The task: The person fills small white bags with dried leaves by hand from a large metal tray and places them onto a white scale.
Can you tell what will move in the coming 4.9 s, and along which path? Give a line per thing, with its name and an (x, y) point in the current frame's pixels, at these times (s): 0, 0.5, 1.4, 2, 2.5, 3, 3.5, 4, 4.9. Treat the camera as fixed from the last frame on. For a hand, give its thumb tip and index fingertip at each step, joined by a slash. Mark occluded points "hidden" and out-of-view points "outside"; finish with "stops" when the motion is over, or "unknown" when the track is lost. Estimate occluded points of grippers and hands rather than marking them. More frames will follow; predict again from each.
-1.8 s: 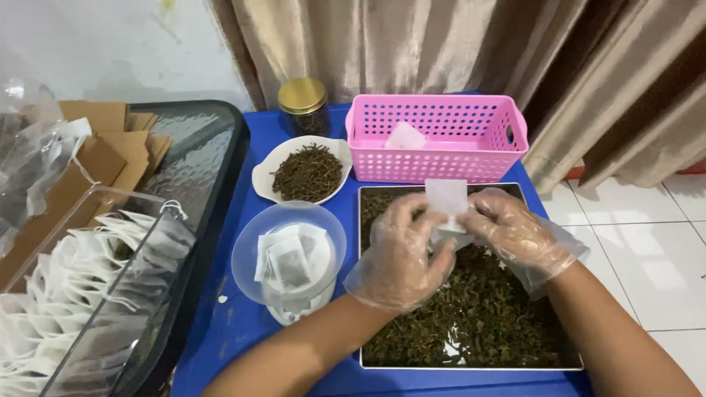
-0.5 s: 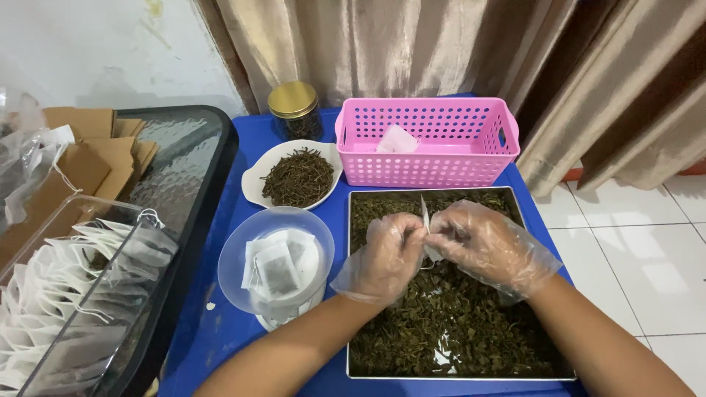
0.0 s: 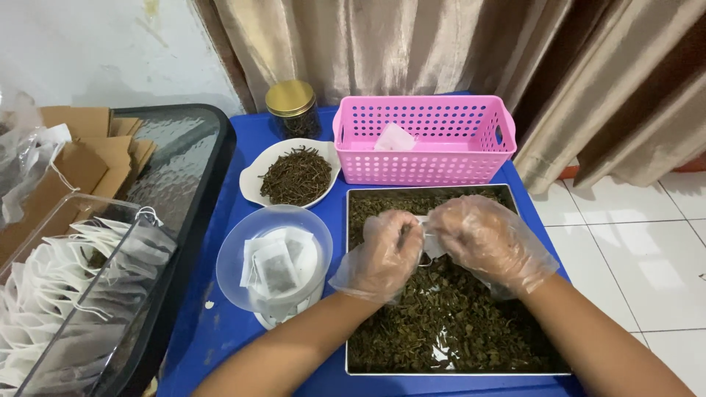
small white drawstring tea bag: (424, 224) (423, 223) (413, 227) (413, 226) (415, 229) stops
pinch of dried leaves: hidden hidden hidden (430, 272) (451, 212) (449, 216) (433, 232) (423, 228) (428, 227)
left hand: (417, 226)/(419, 234) (420, 233)/(420, 240) (415, 236)/(423, 230) (417, 232)/(420, 221) (421, 238)/(420, 223) (425, 238)/(422, 222) (422, 248)/(419, 227) (431, 241)/(422, 222) (431, 240)/(422, 223)
right hand: (435, 230)/(443, 238) (423, 243)/(434, 237) (438, 238)/(440, 232) (444, 294)/(422, 275) (455, 228)/(450, 207) (467, 223)/(444, 211) (444, 228)/(445, 220) (433, 239)/(430, 220) (449, 219)/(445, 212)

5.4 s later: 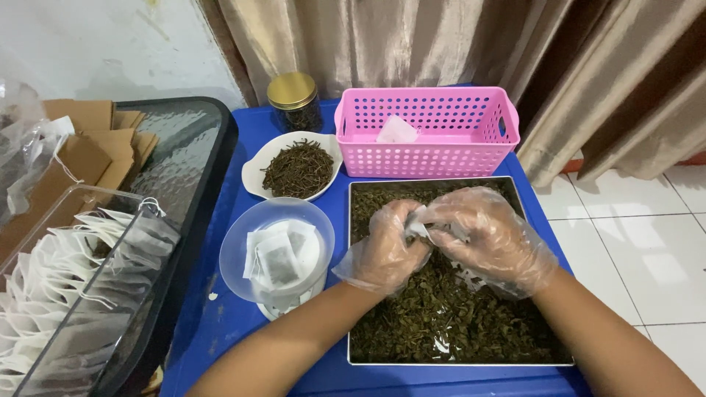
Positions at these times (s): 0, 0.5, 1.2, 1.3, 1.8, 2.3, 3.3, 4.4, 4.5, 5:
small white drawstring tea bag: (417, 225) (419, 223) (391, 212) (392, 211) (408, 224) (413, 234) (418, 233) stops
pinch of dried leaves: hidden hidden hidden (412, 272) (436, 222) (434, 218) (435, 222) (431, 221) (427, 227) hidden
left hand: (436, 233)/(425, 214) (430, 237)/(418, 199) (407, 213)/(407, 201) (408, 216)/(409, 202) (427, 225)/(423, 215) (438, 234)/(427, 228) (435, 231)/(425, 214) (430, 233)/(426, 214) (431, 233)/(427, 215) (435, 232)/(433, 207)
right hand: (429, 221)/(418, 211) (418, 227)/(423, 224) (423, 295)/(403, 267) (438, 321)/(400, 286) (443, 232)/(432, 222) (448, 227)/(434, 208) (435, 225)/(432, 214) (433, 225)/(427, 213) (426, 225)/(426, 219) (430, 209)/(441, 217)

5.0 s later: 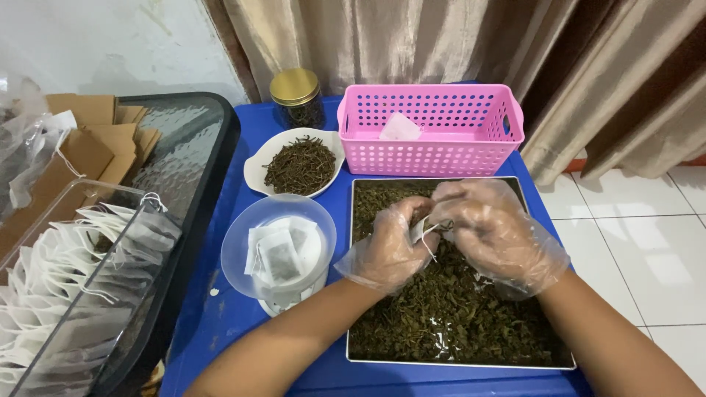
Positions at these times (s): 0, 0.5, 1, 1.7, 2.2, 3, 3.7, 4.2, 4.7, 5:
small white drawstring tea bag: (422, 229) (432, 209) (433, 205) (423, 207) (409, 199) (421, 214) (433, 212) (368, 211) (295, 252) (295, 252)
left hand: (438, 230)/(436, 205) (433, 226)/(430, 206) (427, 223)/(427, 208) (422, 220)/(426, 204) (417, 212)/(417, 195) (422, 228)/(430, 213) (447, 283)/(447, 253) (423, 239)/(425, 232) (447, 291)/(437, 264) (419, 303)/(437, 263)
right hand: (433, 207)/(444, 215) (443, 199)/(444, 203) (439, 206)/(448, 196) (441, 215)/(444, 208) (436, 215)/(431, 216) (458, 208)/(446, 190) (447, 208)/(442, 196) (363, 215)/(349, 209) (349, 234)/(346, 212) (434, 248)/(417, 220)

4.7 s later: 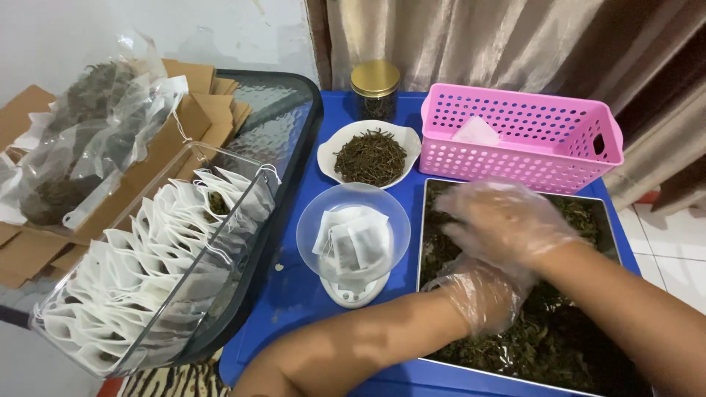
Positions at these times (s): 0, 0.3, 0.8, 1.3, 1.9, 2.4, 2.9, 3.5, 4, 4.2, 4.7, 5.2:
small white drawstring tea bag: (523, 237) (523, 237) (501, 236) (508, 232) (516, 239) (513, 236) (548, 200) (542, 214) (538, 203) (538, 204) (535, 214) (534, 218)
left hand: (504, 301)/(495, 272) (495, 307)/(515, 271) (497, 301)/(503, 281) (502, 292)/(500, 287) (496, 299)/(493, 282) (501, 284)/(500, 268) (554, 251)/(553, 216) (545, 229)/(546, 232) (546, 221)/(547, 220) (543, 218)/(537, 221) (530, 223)/(530, 235) (532, 229)/(528, 238)
right hand: (445, 228)/(438, 205) (519, 255)/(500, 224) (521, 250)/(507, 242) (517, 227)/(515, 218) (538, 209)/(530, 204) (523, 241)/(510, 232) (547, 221)/(551, 185) (547, 217)/(542, 204) (540, 231)/(540, 221) (540, 227)/(538, 221) (529, 241)/(532, 229) (534, 240)/(534, 234)

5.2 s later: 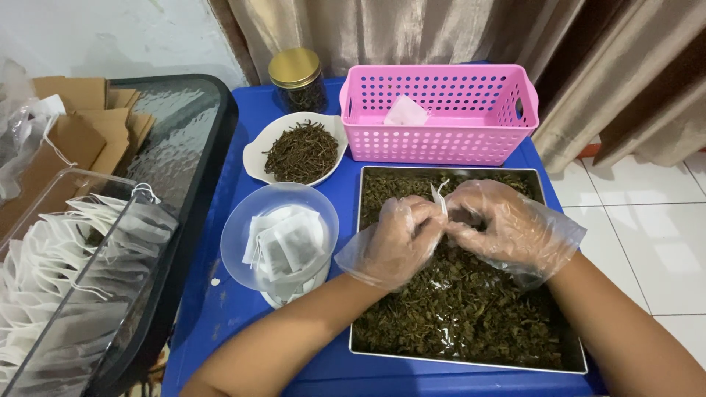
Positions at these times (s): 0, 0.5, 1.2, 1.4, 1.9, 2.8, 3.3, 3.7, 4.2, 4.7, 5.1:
small white drawstring tea bag: (439, 203) (437, 206) (436, 209) (435, 210) (438, 218) (423, 216) (404, 200) (412, 205) (420, 215) (418, 218) (424, 224)
pinch of dried leaves: hidden hidden hidden hidden hidden hidden (433, 258) (467, 195) (458, 203) (451, 198) (452, 202)
left hand: (439, 214)/(438, 223) (441, 222)/(437, 230) (433, 220)/(428, 232) (437, 222)/(431, 233) (440, 229)/(434, 239) (435, 231)/(440, 218) (417, 212)/(415, 197) (419, 214)/(424, 202) (425, 226)/(429, 210) (427, 227)/(429, 211) (432, 228)/(435, 215)
right hand: (445, 225)/(445, 218) (452, 224)/(446, 222) (448, 229)/(438, 226) (444, 233)/(444, 233) (440, 247)/(445, 235) (446, 228)/(446, 218) (433, 277)/(427, 255) (453, 207)/(447, 191) (459, 214)/(453, 190) (454, 208)/(453, 186) (459, 211)/(448, 190)

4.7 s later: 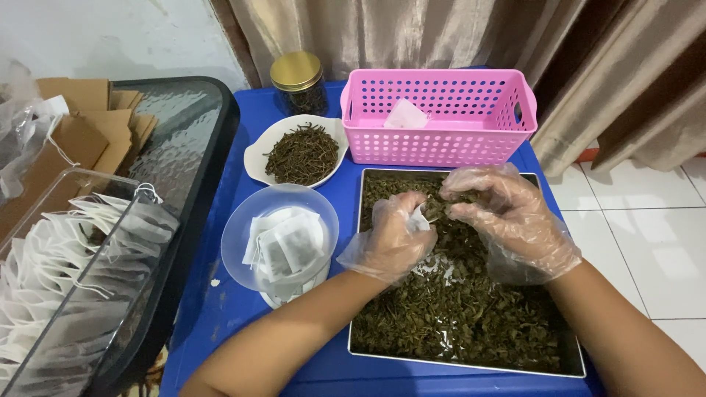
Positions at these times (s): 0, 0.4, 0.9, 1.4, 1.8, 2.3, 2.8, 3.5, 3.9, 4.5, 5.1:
small white drawstring tea bag: (418, 221) (424, 226) (424, 227) (424, 225) (426, 229) (425, 230) (431, 235) (431, 228) (430, 225) (428, 228) (426, 230)
pinch of dried leaves: (451, 201) (451, 204) (446, 210) (454, 213) (448, 215) (439, 210) (440, 213) (439, 219) hidden hidden hidden
left hand: (427, 230)/(429, 214) (432, 230)/(435, 217) (436, 234)/(428, 227) (434, 235)/(424, 229) (432, 231)/(428, 229) (435, 232)/(425, 226) (445, 234)/(441, 232) (443, 235)/(438, 222) (439, 231)/(438, 219) (441, 231)/(437, 220) (435, 232)/(440, 220)
right hand: (453, 210)/(453, 188) (459, 213)/(448, 193) (452, 210)/(448, 203) (453, 216)/(438, 206) (442, 214)/(435, 204) (438, 217)/(432, 194) (437, 219)/(431, 206) (444, 214)/(438, 201) (457, 206)/(454, 195) (439, 220)/(434, 205) (449, 221)/(415, 210)

